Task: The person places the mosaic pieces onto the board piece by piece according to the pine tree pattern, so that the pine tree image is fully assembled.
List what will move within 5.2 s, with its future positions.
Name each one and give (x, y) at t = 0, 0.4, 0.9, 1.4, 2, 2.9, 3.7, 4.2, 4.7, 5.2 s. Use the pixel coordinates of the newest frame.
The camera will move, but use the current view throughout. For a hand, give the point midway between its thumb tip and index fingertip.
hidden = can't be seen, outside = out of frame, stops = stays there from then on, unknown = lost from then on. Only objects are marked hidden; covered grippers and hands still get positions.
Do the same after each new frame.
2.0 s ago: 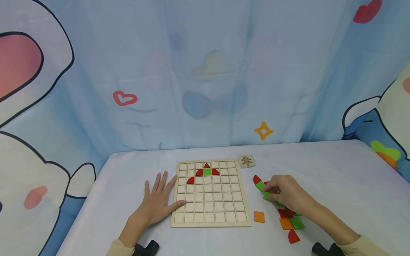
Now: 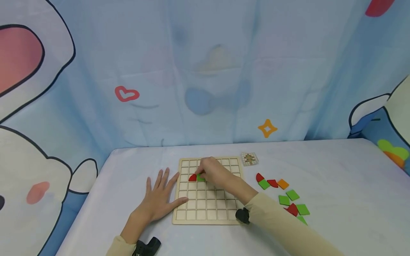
orange square tile: (262, 215) (262, 215) (262, 215) (262, 215) (262, 215) (261, 213) (260, 212) (261, 211) (263, 206) (231, 184)
right hand: (210, 175) (210, 175) (210, 175) (212, 175) (238, 189) (267, 213) (266, 211) (267, 212) (269, 205) (241, 181)

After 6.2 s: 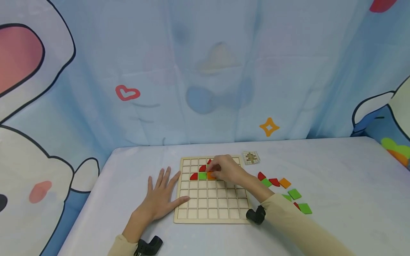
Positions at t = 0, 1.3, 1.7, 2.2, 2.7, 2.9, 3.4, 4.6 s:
right hand: (220, 172) (221, 172) (223, 173) (249, 179) (272, 186) (271, 185) (270, 185) (269, 181)

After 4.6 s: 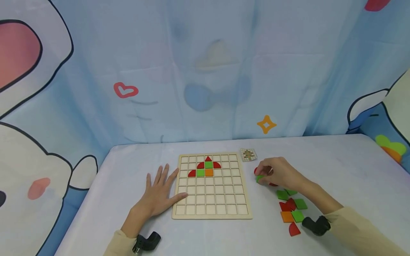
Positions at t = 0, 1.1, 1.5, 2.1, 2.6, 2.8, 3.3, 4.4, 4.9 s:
green square tile: (259, 178) (218, 172) stops
right hand: (266, 178) (227, 169) (226, 168) (225, 169) (227, 170) (228, 171) (252, 175) (280, 181) (280, 181)

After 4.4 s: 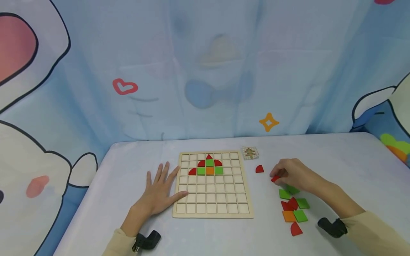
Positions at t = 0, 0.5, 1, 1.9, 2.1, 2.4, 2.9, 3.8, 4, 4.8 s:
red quarter-circle tile: (275, 178) (277, 178) (258, 173) (236, 169) (232, 170) (228, 170) stops
right hand: (282, 180) (282, 181) (265, 176) (245, 170) (240, 168) (236, 166) (236, 166) (236, 168) (242, 166) (284, 202)

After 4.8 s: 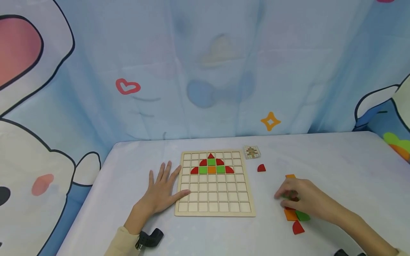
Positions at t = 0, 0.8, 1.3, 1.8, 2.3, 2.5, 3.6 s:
red quarter-circle tile: hidden (288, 203) (288, 205) (260, 196) (220, 187) (214, 181) hidden
right hand: (286, 201) (292, 203) (291, 205) (264, 198) (228, 186) (222, 183) unknown

